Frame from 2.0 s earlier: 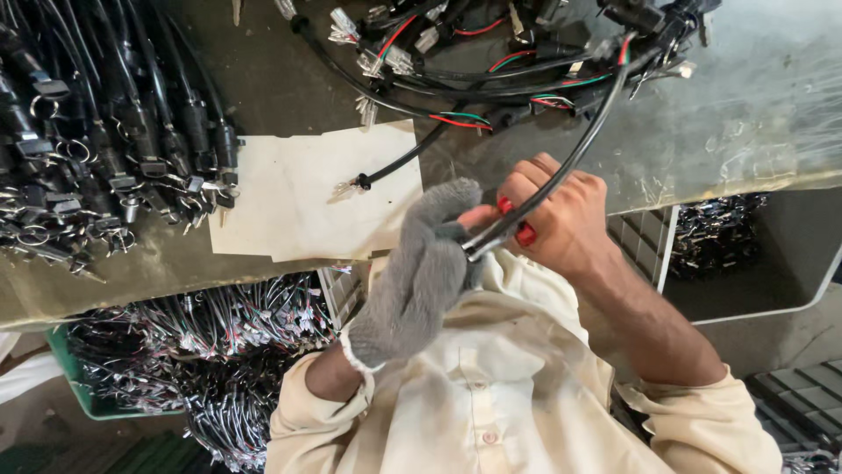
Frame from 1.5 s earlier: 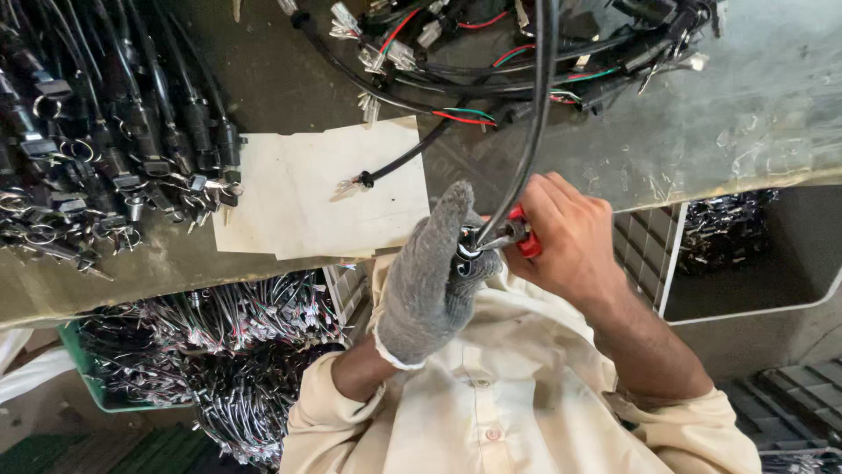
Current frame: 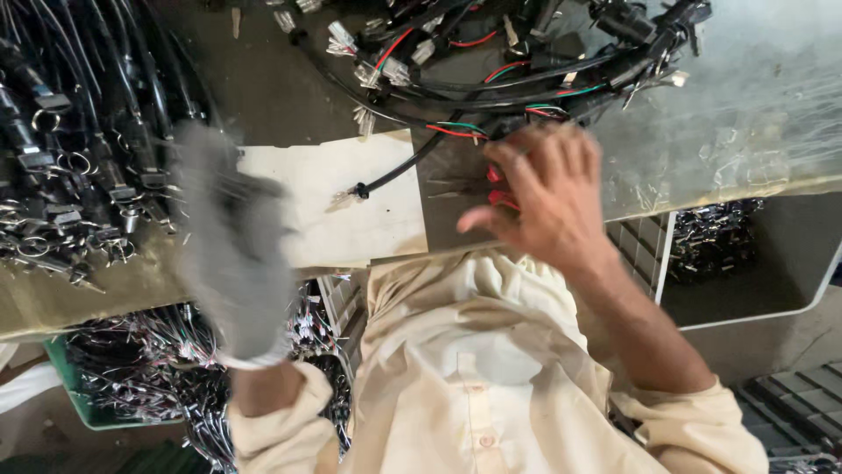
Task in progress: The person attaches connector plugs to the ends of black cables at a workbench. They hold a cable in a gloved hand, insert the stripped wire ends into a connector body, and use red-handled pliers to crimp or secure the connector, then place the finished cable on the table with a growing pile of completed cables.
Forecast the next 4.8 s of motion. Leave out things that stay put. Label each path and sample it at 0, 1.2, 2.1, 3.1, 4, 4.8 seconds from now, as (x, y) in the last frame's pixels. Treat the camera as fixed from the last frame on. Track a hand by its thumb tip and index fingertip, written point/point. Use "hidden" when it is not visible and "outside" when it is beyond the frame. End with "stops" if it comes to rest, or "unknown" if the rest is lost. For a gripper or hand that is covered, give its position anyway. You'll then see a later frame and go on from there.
red-handled pliers: (499, 188) (455, 314) stops
black cable with key switch: hidden (645, 149) (488, 339) (398, 309) (308, 350) (312, 344)
left hand: (272, 181)/(215, 129) (529, 243)/(511, 187) (474, 468)/(498, 428) (453, 327)/(425, 280) (419, 330)/(402, 299) (419, 343)/(407, 311)
right hand: (467, 203)/(500, 140) (715, 144)/(667, 143) (534, 444)/(522, 408) (493, 319)/(485, 271) (434, 323)/(438, 282) (425, 345)/(423, 287)

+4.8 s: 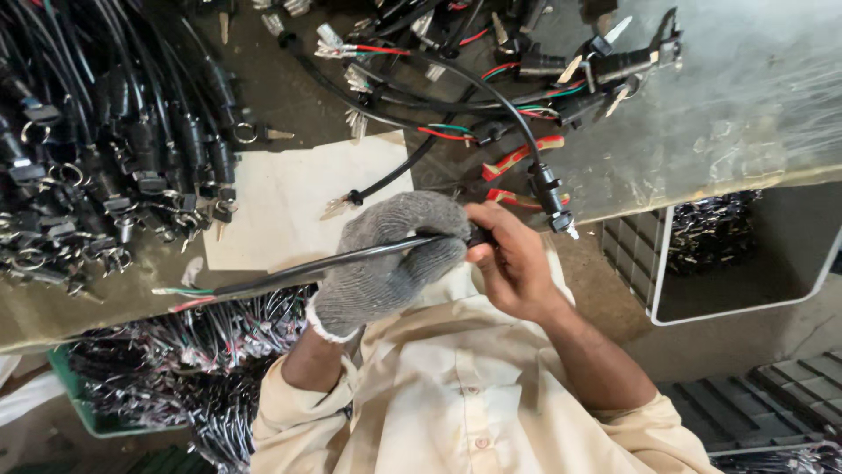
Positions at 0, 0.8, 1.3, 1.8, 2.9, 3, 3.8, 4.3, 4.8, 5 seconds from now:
red-handled pliers: (505, 182) (505, 182) (505, 182) (485, 207) (451, 279) (456, 276) (448, 288) (471, 278) (470, 210) (470, 210)
black cable with key switch: (375, 253) (402, 230) (387, 229) (352, 167) (482, 246) (464, 210) (483, 198) (519, 239) hidden hidden
black cable with key switch: (512, 111) (512, 111) (512, 111) (512, 111) (512, 111) (512, 111) (512, 111) (512, 111) (512, 111) (539, 122)
left hand: (461, 248)/(452, 220) (484, 268)/(492, 224) (462, 296)/(469, 278) (385, 240)/(399, 205) (408, 342)/(395, 245) (423, 335)/(392, 250) (415, 278)/(394, 229) (438, 326)/(429, 252) (127, 219)/(51, 174) (362, 236)/(337, 195)
right hand: (464, 252)/(459, 213) (491, 254)/(464, 238) (468, 300)/(449, 291) (465, 250)/(481, 191) (441, 266)/(470, 245) (459, 273)/(470, 241) (444, 284)/(464, 254) (468, 268)/(477, 246) (502, 204)/(561, 152) (581, 189)/(631, 165)

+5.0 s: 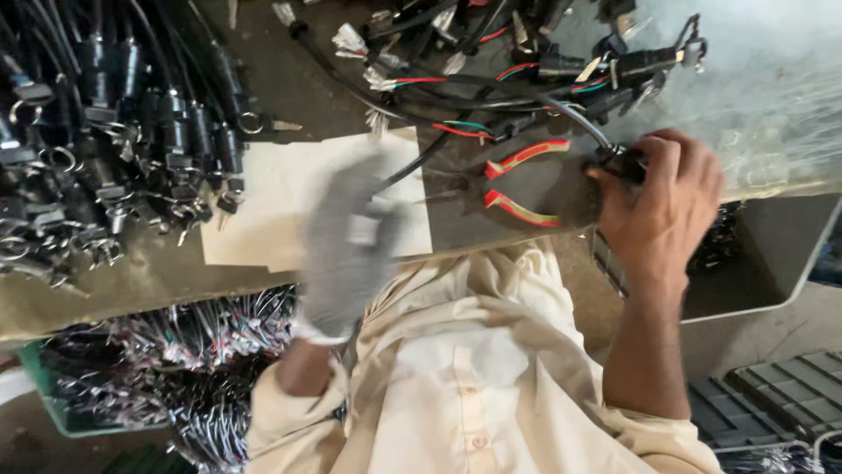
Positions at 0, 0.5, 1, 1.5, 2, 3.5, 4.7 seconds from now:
red-handled pliers: (508, 183) (508, 183) (508, 183) (508, 183) (508, 183) (508, 183) (528, 251)
black cable with key switch: (566, 108) (442, 225) (418, 261) (416, 244) (426, 218) (443, 180) (540, 204)
left hand: (396, 210)/(378, 168) (514, 243)/(514, 211) (501, 268)/(491, 232) (498, 255)/(488, 225) (489, 246)/(464, 189) (468, 239)/(476, 198) (485, 306)/(470, 241)
right hand: (593, 174)/(641, 152) (536, 232)/(561, 203) (514, 241)/(519, 202) (507, 244)/(506, 207) (501, 250)/(502, 209) (485, 277)/(503, 205) (495, 253)/(511, 226)

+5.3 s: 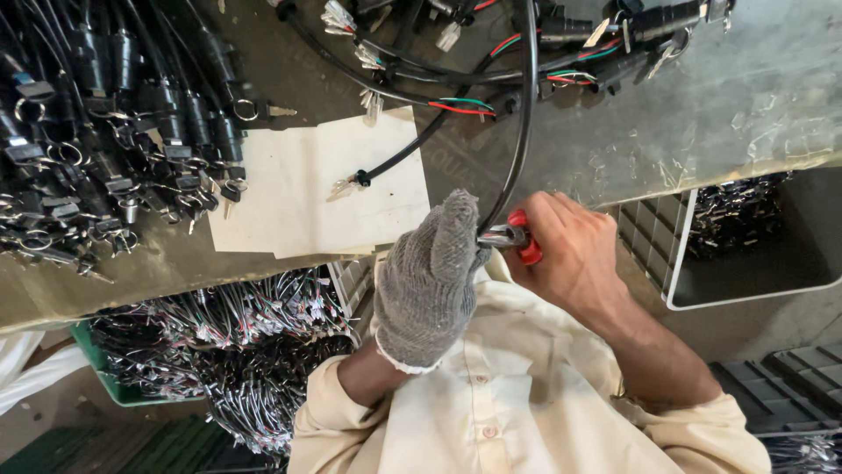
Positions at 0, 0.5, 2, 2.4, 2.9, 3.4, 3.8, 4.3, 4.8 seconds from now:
red-handled pliers: (517, 237) (509, 228) (530, 142) stops
black cable with key switch: (546, 66) (546, 66) outside (697, 190) (461, 436) (422, 357) (607, 444) (458, 130) (381, 165)
left hand: (473, 248)/(457, 194) (480, 249)/(470, 187) (445, 203)/(417, 150) (552, 276)/(538, 227) (506, 302)/(514, 275) (419, 372)/(448, 335) (572, 448)/(583, 435) (433, 206)/(471, 187) (466, 174)/(453, 131)
right hand: (511, 238)/(525, 222) (497, 236)/(516, 220) (583, 5)/(581, 8) outside/(767, 160) outside/(461, 454) (461, 367)/(467, 337) outside (567, 174)/(522, 114) (504, 154)/(494, 109)

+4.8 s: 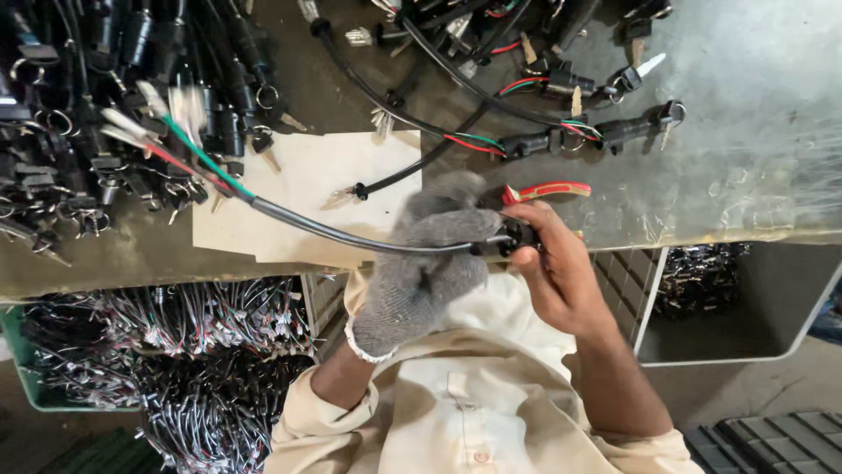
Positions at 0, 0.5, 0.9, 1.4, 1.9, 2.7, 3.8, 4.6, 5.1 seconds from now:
red-handled pliers: (526, 200) (526, 200) (526, 200) (526, 200) (526, 200) (523, 246) (512, 261) (512, 277) (515, 275)
black cable with key switch: (401, 249) (393, 245) (419, 191) (433, 283) (471, 173) (537, 254) (515, 209) (534, 214) (542, 262)
left hand: (475, 271)/(469, 235) (490, 276)/(474, 238) (482, 269)/(466, 221) (478, 331)/(497, 302) (475, 264)/(483, 226) (452, 301)/(475, 251) (472, 302)/(450, 240) (453, 288)/(466, 244) (471, 318)/(479, 249)
right hand: (510, 256)/(505, 214) (497, 270)/(501, 235) (489, 258)/(474, 239) (497, 318)/(476, 293) (492, 262)/(508, 219) (507, 260)/(504, 235) (495, 272)/(495, 240) (484, 280)/(511, 265) (488, 274)/(506, 257)

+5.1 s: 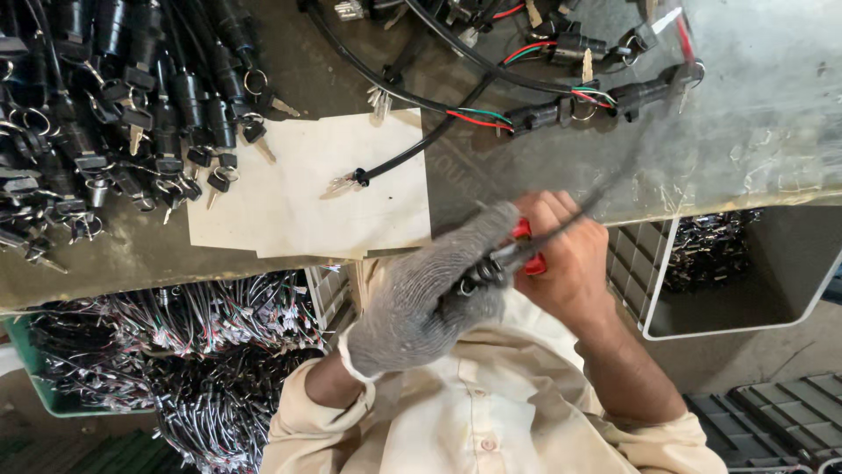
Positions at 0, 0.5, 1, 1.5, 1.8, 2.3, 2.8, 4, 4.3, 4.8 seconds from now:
red-handled pliers: (528, 246) (539, 254) (549, 249) (558, 258) (555, 261) (539, 193) (574, 196) stops
black cable with key switch: (566, 224) (580, 262) (589, 218) (599, 276) (598, 264) hidden hidden hidden hidden hidden
black cable with key switch: (539, 86) (539, 86) (539, 86) (539, 86) (539, 86) (539, 86) (665, 46) (406, 239) (644, 362) (505, 156)
left hand: (486, 293)/(493, 214) (504, 309)/(513, 229) (500, 279)/(504, 209) (518, 324)/(541, 244) (514, 326)/(541, 245) (346, 184)/(306, 134) (513, 221)/(504, 135) (499, 257)/(492, 252) (597, 370)/(606, 360) (474, 240)/(494, 215)
right hand: (500, 245)/(520, 224) (505, 249)/(531, 229) (515, 229)/(554, 231) (504, 235)/(537, 232) (494, 234)/(534, 237) (504, 213)/(550, 161) (636, 72)/(629, 57) (527, 260)/(535, 226) outside/(805, 339) (636, 242)/(568, 165)

